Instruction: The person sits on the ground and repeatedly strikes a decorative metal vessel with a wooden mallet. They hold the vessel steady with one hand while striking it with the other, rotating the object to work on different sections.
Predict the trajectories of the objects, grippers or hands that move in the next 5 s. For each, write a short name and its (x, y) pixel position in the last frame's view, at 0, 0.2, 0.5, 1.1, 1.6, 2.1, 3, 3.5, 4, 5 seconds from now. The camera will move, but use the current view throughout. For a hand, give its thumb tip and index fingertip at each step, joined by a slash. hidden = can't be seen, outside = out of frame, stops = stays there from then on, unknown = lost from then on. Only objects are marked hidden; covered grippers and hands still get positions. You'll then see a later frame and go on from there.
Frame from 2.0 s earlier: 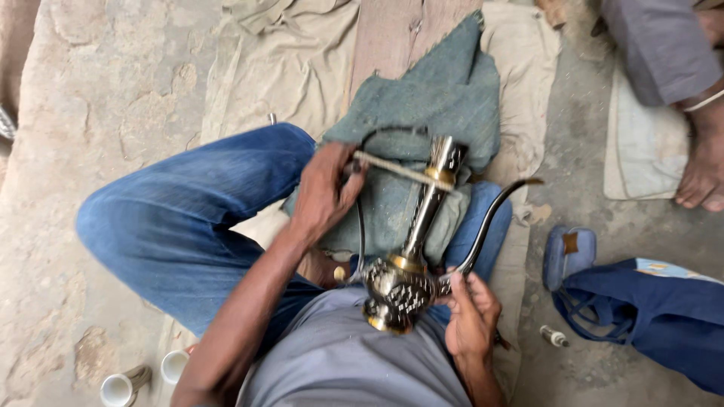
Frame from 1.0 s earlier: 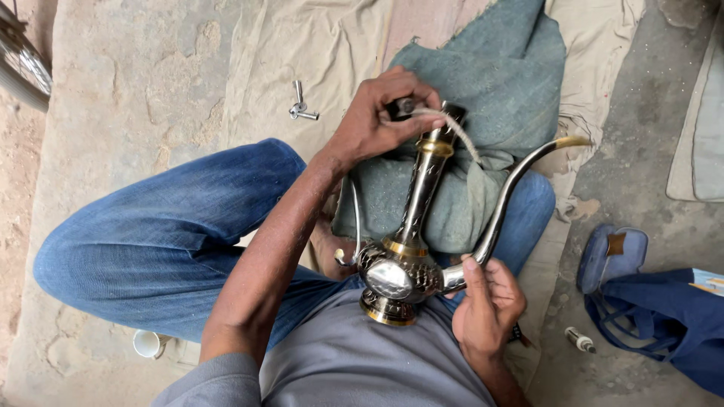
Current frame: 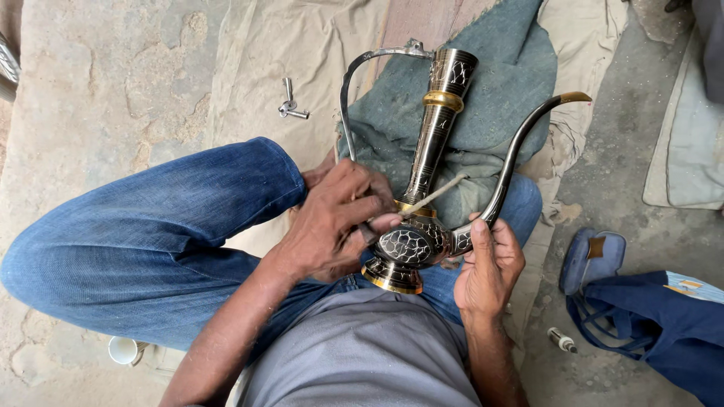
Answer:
wooden mallet stick: hidden hidden hidden (522, 254) (578, 218) (561, 175) (623, 139) (710, 149) (609, 150) (573, 226)
dark metal chisel: (366, 233) (382, 213) (406, 181) (461, 109) (495, 122) (503, 119) (464, 112) (451, 117) (434, 140) (467, 105)
beige rope loop: (430, 197) (415, 187) (403, 185) (414, 189) stops
left hand: (376, 224)/(388, 206) (369, 212)/(383, 184) (342, 192)/(362, 166) (446, 134)/(464, 110) (459, 116)/(501, 98) (466, 120)/(505, 104) (440, 143)/(463, 95) (432, 151)/(448, 99) (418, 161)/(432, 126) (451, 136)/(467, 97)
right hand: (483, 225)/(474, 219) (511, 226)/(497, 221) (464, 200)/(469, 189) (506, 254)/(517, 221) (517, 243)/(564, 205) (540, 222)/(568, 172) (610, 197)/(630, 179) (642, 216)/(673, 208) (604, 190)/(634, 153) (506, 255)/(519, 249)

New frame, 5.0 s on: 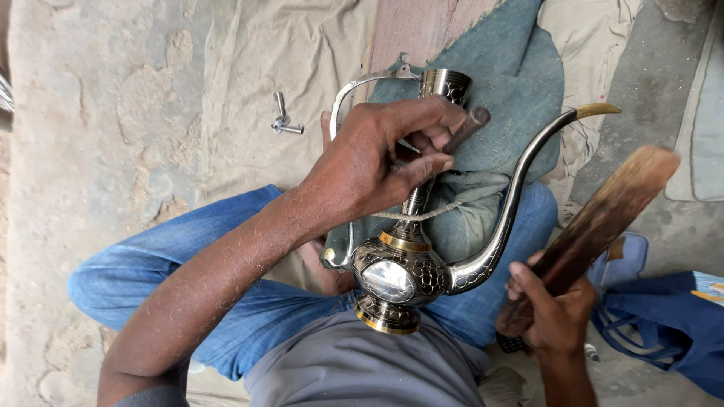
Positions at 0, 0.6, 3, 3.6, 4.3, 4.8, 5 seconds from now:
wooden mallet stick: (588, 237) (647, 145) hidden (671, 163) (574, 126) (593, 99) (567, 89)
dark metal chisel: (462, 132) (492, 117) (488, 88) (497, 124) (499, 130) (486, 119) (470, 122)
left hand: (446, 166)/(461, 124) (467, 146)/(494, 106) (476, 139)/(498, 73) (466, 146)/(494, 113) (463, 148)/(504, 111) (457, 149)/(485, 113) (453, 154)/(475, 109)
right hand: (517, 270)/(531, 263) (582, 226)/(609, 207) (509, 228)/(522, 207) (585, 240)/(621, 198) (591, 199)/(611, 153) (589, 182)/(592, 118) (591, 170)/(586, 105)

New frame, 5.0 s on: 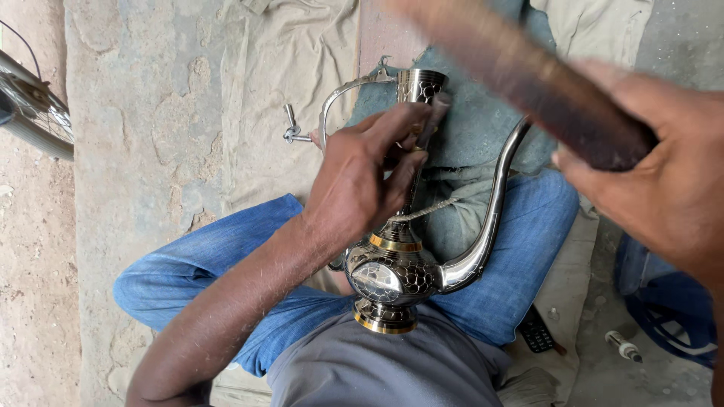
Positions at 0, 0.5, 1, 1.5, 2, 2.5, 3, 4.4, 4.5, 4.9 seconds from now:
wooden mallet stick: (532, 77) (510, 68) (500, 125) (506, 144) (569, 127) (633, 159) (643, 180) (472, 90) (516, 51) (438, 74)
dark metal chisel: (431, 122) (396, 132) (392, 143) (420, 152) (455, 136) (471, 151) (457, 124) (402, 136) (398, 133) (391, 148)
left hand: (420, 155)/(432, 109) (411, 158)/(391, 123) (412, 164)/(392, 136) (422, 171)/(420, 130) (434, 167)/(451, 126) (439, 158)/(472, 134) (432, 149)/(449, 124) (413, 170)/(397, 125) (413, 169)/(394, 125) (408, 175)/(383, 146)
right hand: (567, 158)/(553, 91) (555, 141)/(541, 47) (594, 181)/(598, 119) (577, 198)/(593, 168) (575, 220)/(599, 190) (558, 222)/(582, 205) (562, 244)/(584, 230) (545, 106)/(506, 57) (536, 109)/(499, 53) (520, 105)/(480, 48)

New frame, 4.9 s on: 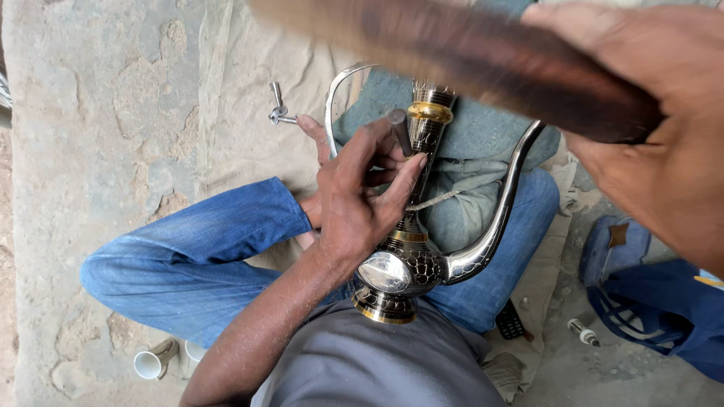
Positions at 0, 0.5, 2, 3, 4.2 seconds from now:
wooden mallet stick: (475, 59) (425, 101) (630, 72) (505, 103) (670, 163)
dark metal chisel: (402, 133) (390, 159) (431, 119) (425, 135) (430, 122)
left hand: (417, 162)/(395, 131) (416, 170)/(398, 154) (422, 156)/(423, 101) (422, 166)/(419, 114) (424, 161)/(425, 99)
right hand: (553, 98)/(527, 35) (578, 167)/(553, 88) (611, 151)/(614, 134) (598, 147)/(577, 97) (618, 167)/(630, 172)

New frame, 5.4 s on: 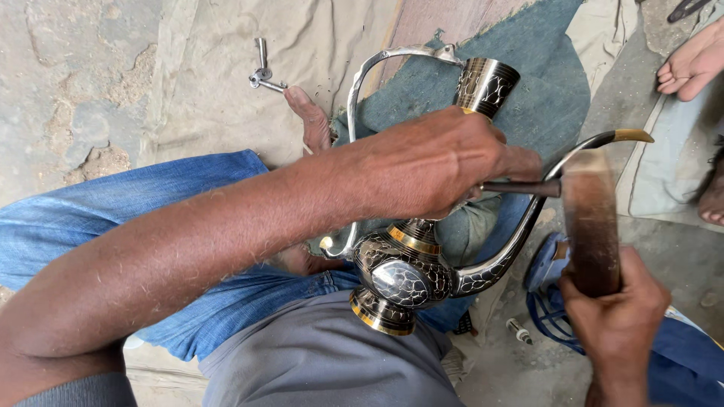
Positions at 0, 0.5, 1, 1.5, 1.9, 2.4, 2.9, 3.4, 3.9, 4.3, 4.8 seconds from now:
wooden mallet stick: (592, 224) (604, 259) outside (584, 74) outside outside (721, 276) outside outside outside (695, 150)
dark metal chisel: (520, 188) (512, 207) (467, 118) (440, 123) (462, 131) (513, 157) (478, 139) (466, 125) (440, 121) (475, 134) (510, 165)
left hand: (486, 172)/(540, 170) (497, 185)/(536, 196) (460, 163)/(472, 106) (451, 161)/(440, 118) (459, 171)/(456, 117) (475, 184)/(516, 137) (467, 175)/(487, 118) (458, 163)/(463, 107) (449, 163)/(439, 117) (465, 172)/(477, 122) (474, 186)/(520, 145)
right hand: (562, 263)/(582, 260) (564, 268)/(588, 266) (673, 203)/(708, 196) (641, 109)/(652, 90) (643, 131)/(655, 113) (691, 251)/(715, 246) (636, 250)/(675, 252) outside (704, 93)/outside (685, 150)/(696, 141) (626, 245)/(647, 238)

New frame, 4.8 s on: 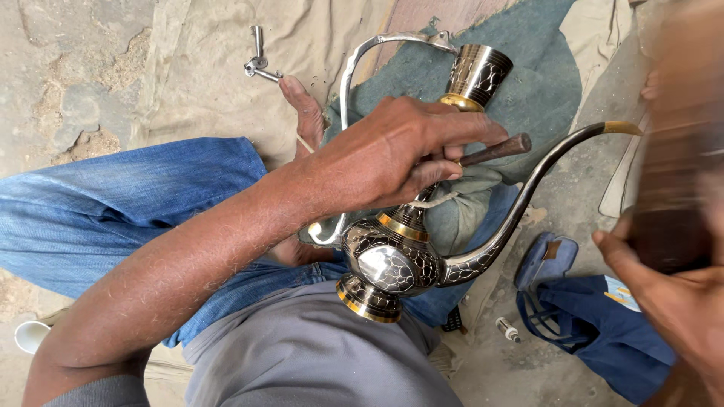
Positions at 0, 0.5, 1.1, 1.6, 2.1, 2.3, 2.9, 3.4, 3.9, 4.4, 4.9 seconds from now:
wooden mallet stick: (679, 147) (574, 131) (653, 217) (546, 201) (606, 227) (601, 272) (530, 154) (564, 170) (581, 231) (499, 258) (551, 276)
dark metal chisel: (494, 151) (457, 132) (473, 137) (492, 161) (449, 127) (433, 128) (463, 142) (493, 147) (494, 166) (489, 193) (469, 147)
left hand: (460, 172)/(504, 130) (444, 166)/(458, 113) (446, 173)/(471, 119) (456, 171)/(497, 145) (443, 161)/(449, 116) (437, 161)/(426, 133) (447, 168)/(466, 125) (460, 169)/(492, 140) (464, 155)/(501, 152) (470, 166)/(486, 179) (462, 173)/(476, 138)
right hand: (610, 241)/(631, 234) (610, 182)/(624, 169) (604, 201)/(632, 179) (529, 260)/(555, 252) (549, 257)/(570, 239) (555, 263)/(581, 237) (558, 223)/(577, 211) (530, 253)/(553, 240) (504, 278)/(520, 264) (467, 294)/(483, 285) (491, 286)/(507, 276)

